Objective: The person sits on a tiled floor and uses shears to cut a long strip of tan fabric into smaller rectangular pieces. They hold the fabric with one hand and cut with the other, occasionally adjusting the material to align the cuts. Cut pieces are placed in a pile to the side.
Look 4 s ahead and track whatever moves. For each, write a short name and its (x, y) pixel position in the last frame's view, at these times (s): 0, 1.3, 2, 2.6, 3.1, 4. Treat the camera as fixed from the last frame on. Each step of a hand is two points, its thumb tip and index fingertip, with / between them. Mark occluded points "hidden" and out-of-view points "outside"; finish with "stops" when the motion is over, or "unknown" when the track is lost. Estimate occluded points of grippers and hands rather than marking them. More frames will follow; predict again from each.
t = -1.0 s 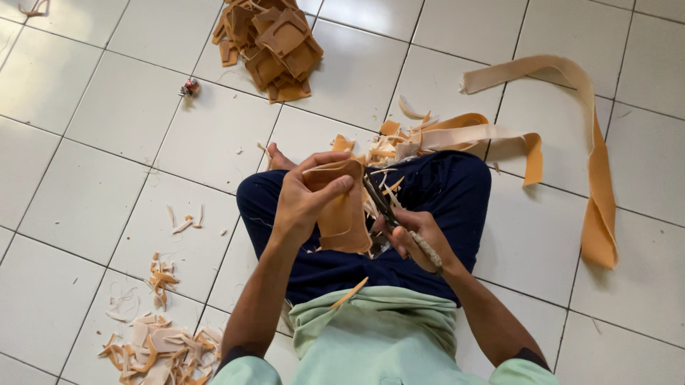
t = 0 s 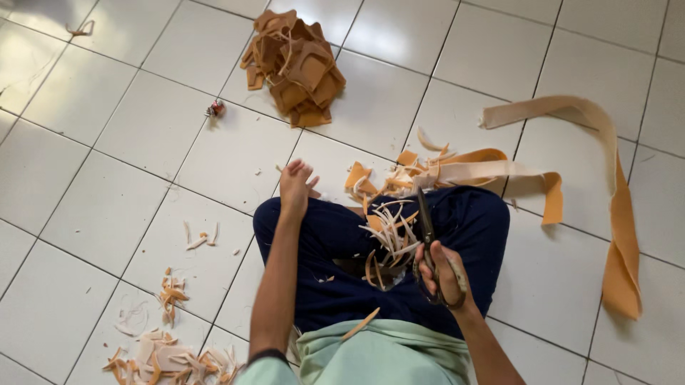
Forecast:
metal shears with wrapped handle: (430, 244) (445, 238) (459, 221) (420, 212) (412, 220) (409, 229)
bunch of thin fabric trimmings: (392, 229) (392, 229) (407, 179) (389, 168) stops
left hand: (306, 156)/(301, 148) (324, 198)/(311, 174) (402, 170)/(410, 158) (388, 240)/(374, 216) (403, 267)/(405, 259) (345, 189)/(335, 160)
right hand: (437, 242)/(417, 258) (433, 234)/(429, 247) (447, 222)/(443, 234) (405, 211)/(414, 224) (398, 219)/(407, 226) (395, 230)/(407, 229)

